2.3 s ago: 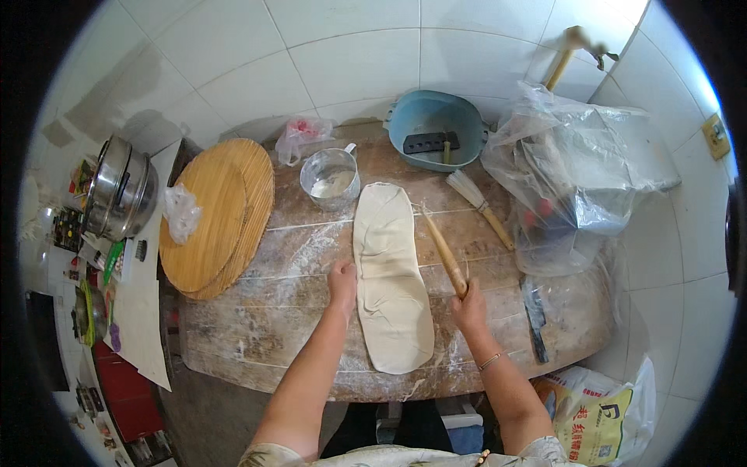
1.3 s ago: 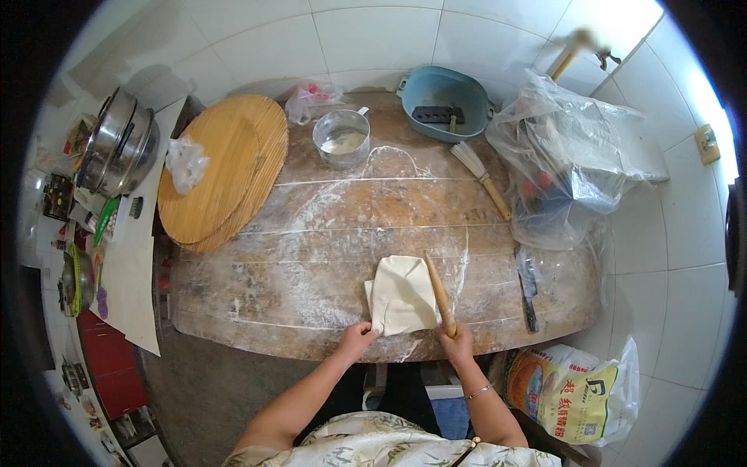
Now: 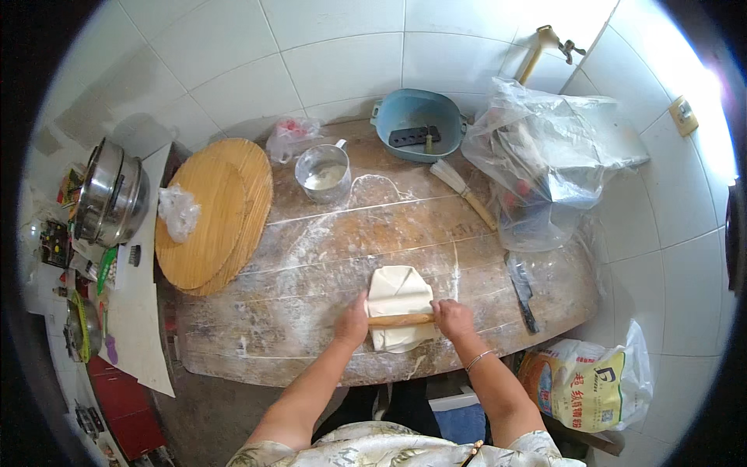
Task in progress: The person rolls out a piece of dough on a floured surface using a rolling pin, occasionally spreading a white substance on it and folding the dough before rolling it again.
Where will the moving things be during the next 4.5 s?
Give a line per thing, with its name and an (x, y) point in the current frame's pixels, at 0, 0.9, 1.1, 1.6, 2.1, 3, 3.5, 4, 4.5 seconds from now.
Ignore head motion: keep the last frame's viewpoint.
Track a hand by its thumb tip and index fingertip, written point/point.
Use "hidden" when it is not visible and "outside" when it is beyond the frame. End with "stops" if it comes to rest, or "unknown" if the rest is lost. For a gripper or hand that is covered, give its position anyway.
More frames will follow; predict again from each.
white dough: (400, 304) (403, 305) (405, 299) (404, 308) (407, 292) (408, 290) (409, 277) (405, 295) (385, 293)
wooden rolling pin: (400, 320) (405, 311) (404, 303) (406, 331) (411, 300) (412, 315) (414, 296) (425, 331) (441, 277)
left hand: (362, 308)/(362, 291) (373, 290)/(375, 270) (370, 293)/(371, 275) (380, 317)/(373, 293) (386, 268)/(372, 244) (391, 289)/(374, 264) (394, 268)/(381, 244) (394, 269)/(388, 261) (381, 323)/(383, 310)
right hand: (434, 305)/(440, 310) (436, 299)/(441, 277) (437, 305)/(441, 296) (436, 320)/(444, 297) (446, 272)/(465, 255) (444, 297)/(458, 276) (435, 280)/(454, 260) (467, 336)/(470, 325) (466, 311)/(470, 297)

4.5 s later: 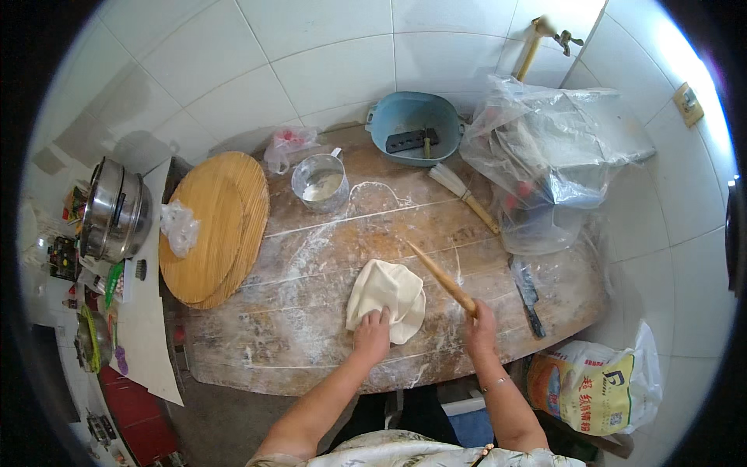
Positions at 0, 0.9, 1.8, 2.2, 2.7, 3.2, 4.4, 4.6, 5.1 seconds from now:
white dough: (388, 298) (390, 297) (394, 291) (394, 283) (397, 285) (397, 298) (388, 307) stops
wooden rolling pin: (444, 280) (397, 282) (393, 301) (397, 271) (392, 323) (463, 305) (395, 281) (387, 307) (393, 312)
left hand: (384, 328)/(386, 315) (381, 251)/(371, 226) (375, 285)/(368, 258) (377, 241)/(368, 218) (387, 272)/(390, 261) (379, 296)/(378, 277) (378, 262)/(362, 235) (372, 309)/(353, 284) (370, 300)/(360, 275)
right hand: (470, 315)/(474, 300) (426, 260)/(443, 242) (421, 289)/(439, 270) (422, 244)/(441, 226) (427, 340)/(427, 325) (472, 343)/(480, 332) (421, 255)/(437, 232) (413, 296)/(437, 270) (421, 302)/(428, 278)

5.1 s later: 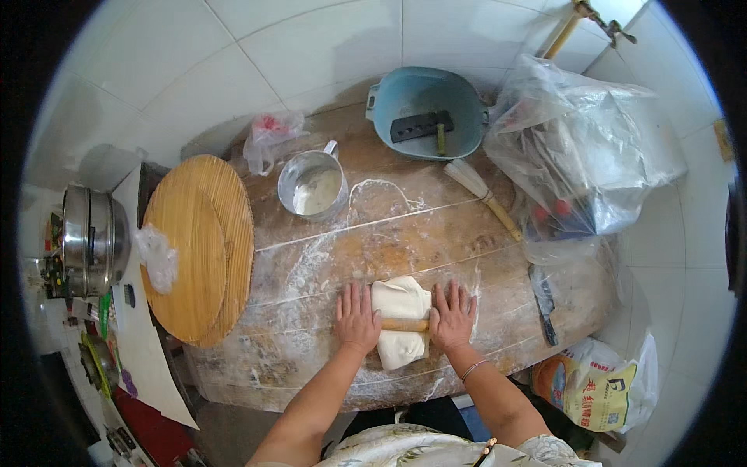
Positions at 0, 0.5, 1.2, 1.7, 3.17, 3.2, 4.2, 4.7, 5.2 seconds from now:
white dough: (402, 318) (405, 302) (404, 305) (401, 294) (394, 291) (394, 291) (397, 285) (386, 304) (382, 304)
wooden rolling pin: (404, 325) (407, 309) (409, 322) (409, 304) (415, 332) (417, 332) (403, 276) (483, 320) (377, 316)
left hand: (378, 312)/(365, 286) (385, 297)/(363, 271) (388, 308)/(376, 279) (385, 279)/(355, 254) (403, 346)/(385, 314) (402, 349)/(385, 318) (380, 257)/(366, 233) (386, 330)/(372, 304) (346, 316)/(331, 292)
right hand: (434, 312)/(440, 285) (434, 292)/(454, 268) (439, 299)/(449, 276) (438, 272)/(461, 250) (442, 330)/(446, 308) (444, 332)/(447, 312) (419, 287)/(423, 265) (497, 347)/(505, 335) (403, 328)/(404, 309)

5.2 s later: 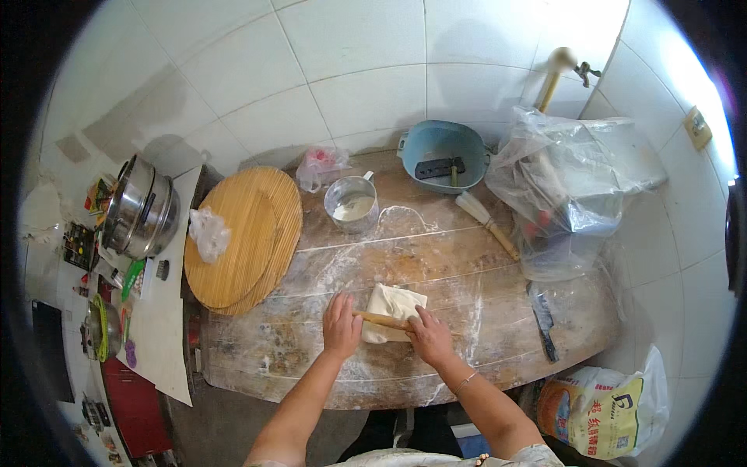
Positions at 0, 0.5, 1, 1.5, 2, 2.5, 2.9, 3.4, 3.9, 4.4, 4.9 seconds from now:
white dough: (392, 312) (390, 319) (391, 306) (392, 313) (394, 308) (394, 306) (389, 303) (392, 295) (389, 323) stops
wooden rolling pin: (386, 321) (390, 300) (386, 321) (393, 308) (395, 297) (387, 338) (389, 321) (392, 295) (408, 347) (398, 340) (397, 317)
left hand: (359, 319)/(350, 296) (377, 281)/(364, 259) (370, 324)/(355, 297) (376, 291)/(365, 267) (378, 282)/(356, 258) (368, 346)/(352, 320) (371, 315)/(357, 291) (372, 279)/(361, 257) (380, 348)/(357, 340) (378, 332)/(364, 308) (384, 299)/(381, 277)
right hand: (408, 335)/(411, 319) (407, 277)/(415, 255) (402, 325)/(427, 300) (417, 289)/(431, 270) (414, 274)/(437, 254) (413, 348)/(418, 326) (411, 310)/(418, 285) (410, 268)/(424, 247) (440, 338)/(433, 326) (417, 335)/(424, 310) (419, 312)/(427, 291)

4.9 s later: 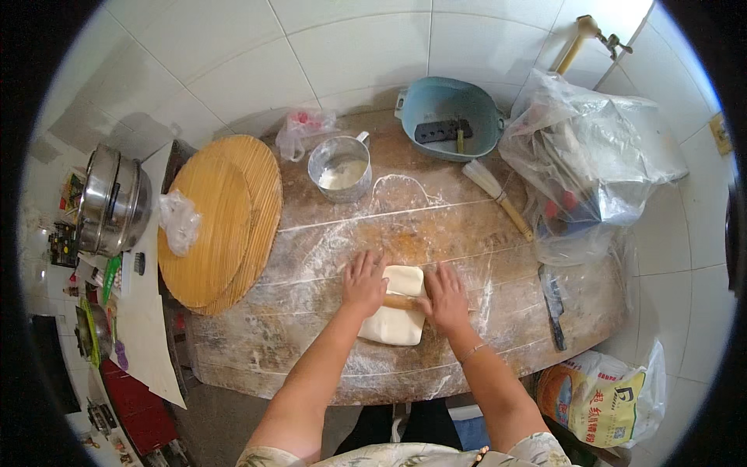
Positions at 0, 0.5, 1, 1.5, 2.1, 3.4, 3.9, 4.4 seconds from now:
white dough: (396, 309) (398, 317) (384, 322) (391, 323) (390, 315) (402, 330) (402, 337) (401, 331)
wooden rolling pin: (400, 301) (486, 292) (392, 311) (394, 319) (398, 287) (428, 298) (402, 318) (399, 291)
left hand: (385, 281)/(382, 255) (390, 301)/(402, 291) (373, 346)/(383, 326) (370, 307)/(363, 281) (374, 250)/(360, 225) (393, 354)/(378, 353) (378, 309)/(370, 283) (378, 274)/(359, 248)
right hand: (425, 296)/(433, 272) (502, 325)/(510, 313) (428, 326)/(430, 309) (419, 299)/(426, 275) (414, 249)/(425, 223) (453, 333)/(458, 319) (427, 304)/(436, 277) (420, 265)/(433, 237)

